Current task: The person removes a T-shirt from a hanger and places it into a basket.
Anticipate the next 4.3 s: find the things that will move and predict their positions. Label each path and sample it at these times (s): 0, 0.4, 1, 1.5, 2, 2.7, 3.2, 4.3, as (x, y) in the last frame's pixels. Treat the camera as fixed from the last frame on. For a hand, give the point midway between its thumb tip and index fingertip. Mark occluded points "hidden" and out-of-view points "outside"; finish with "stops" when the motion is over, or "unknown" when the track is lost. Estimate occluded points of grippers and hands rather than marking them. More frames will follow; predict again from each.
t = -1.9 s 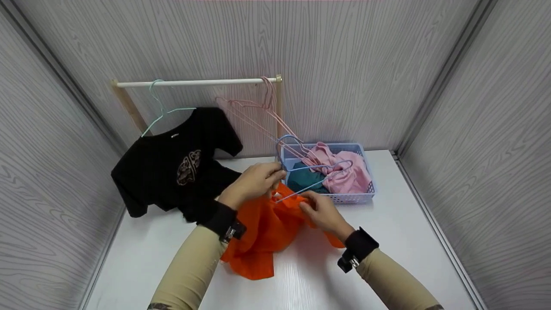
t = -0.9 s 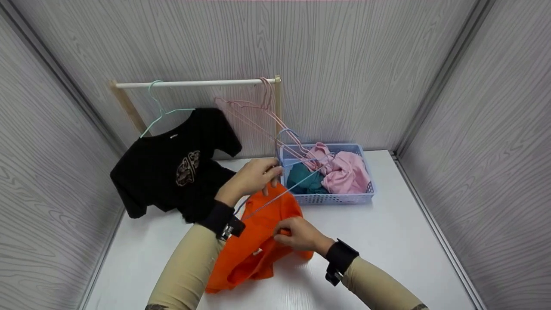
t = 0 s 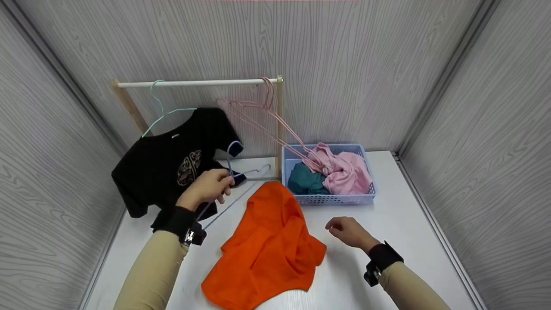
orange T-shirt: (265, 248) (265, 248) (265, 248) (265, 248) (265, 248) (265, 245) (296, 249) (323, 243)
blue wire hanger: (234, 175) (242, 149) (249, 121) (254, 126) (252, 111) stops
left hand: (230, 179) (241, 143) (249, 104) (254, 117) (244, 152) (248, 199) (251, 205) (246, 209)
right hand: (324, 225) (329, 225) (330, 226) (327, 232) (307, 230) (281, 258) (304, 242) (329, 226)

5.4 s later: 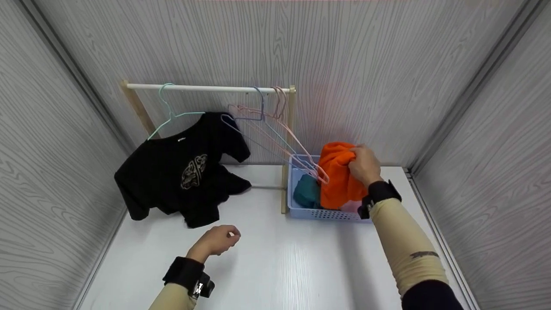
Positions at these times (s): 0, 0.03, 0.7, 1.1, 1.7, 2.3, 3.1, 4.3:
mint green wire hanger: (172, 117) (172, 117) (172, 117) (172, 117) (172, 117) (172, 117) (174, 118) (160, 124)
left hand: (237, 233) (237, 234) (241, 234) (245, 231) (249, 204) (184, 170) (145, 151) (136, 155)
right hand: (347, 155) (345, 157) (340, 174) (334, 189) (342, 218) (333, 239) (336, 244) (331, 250)

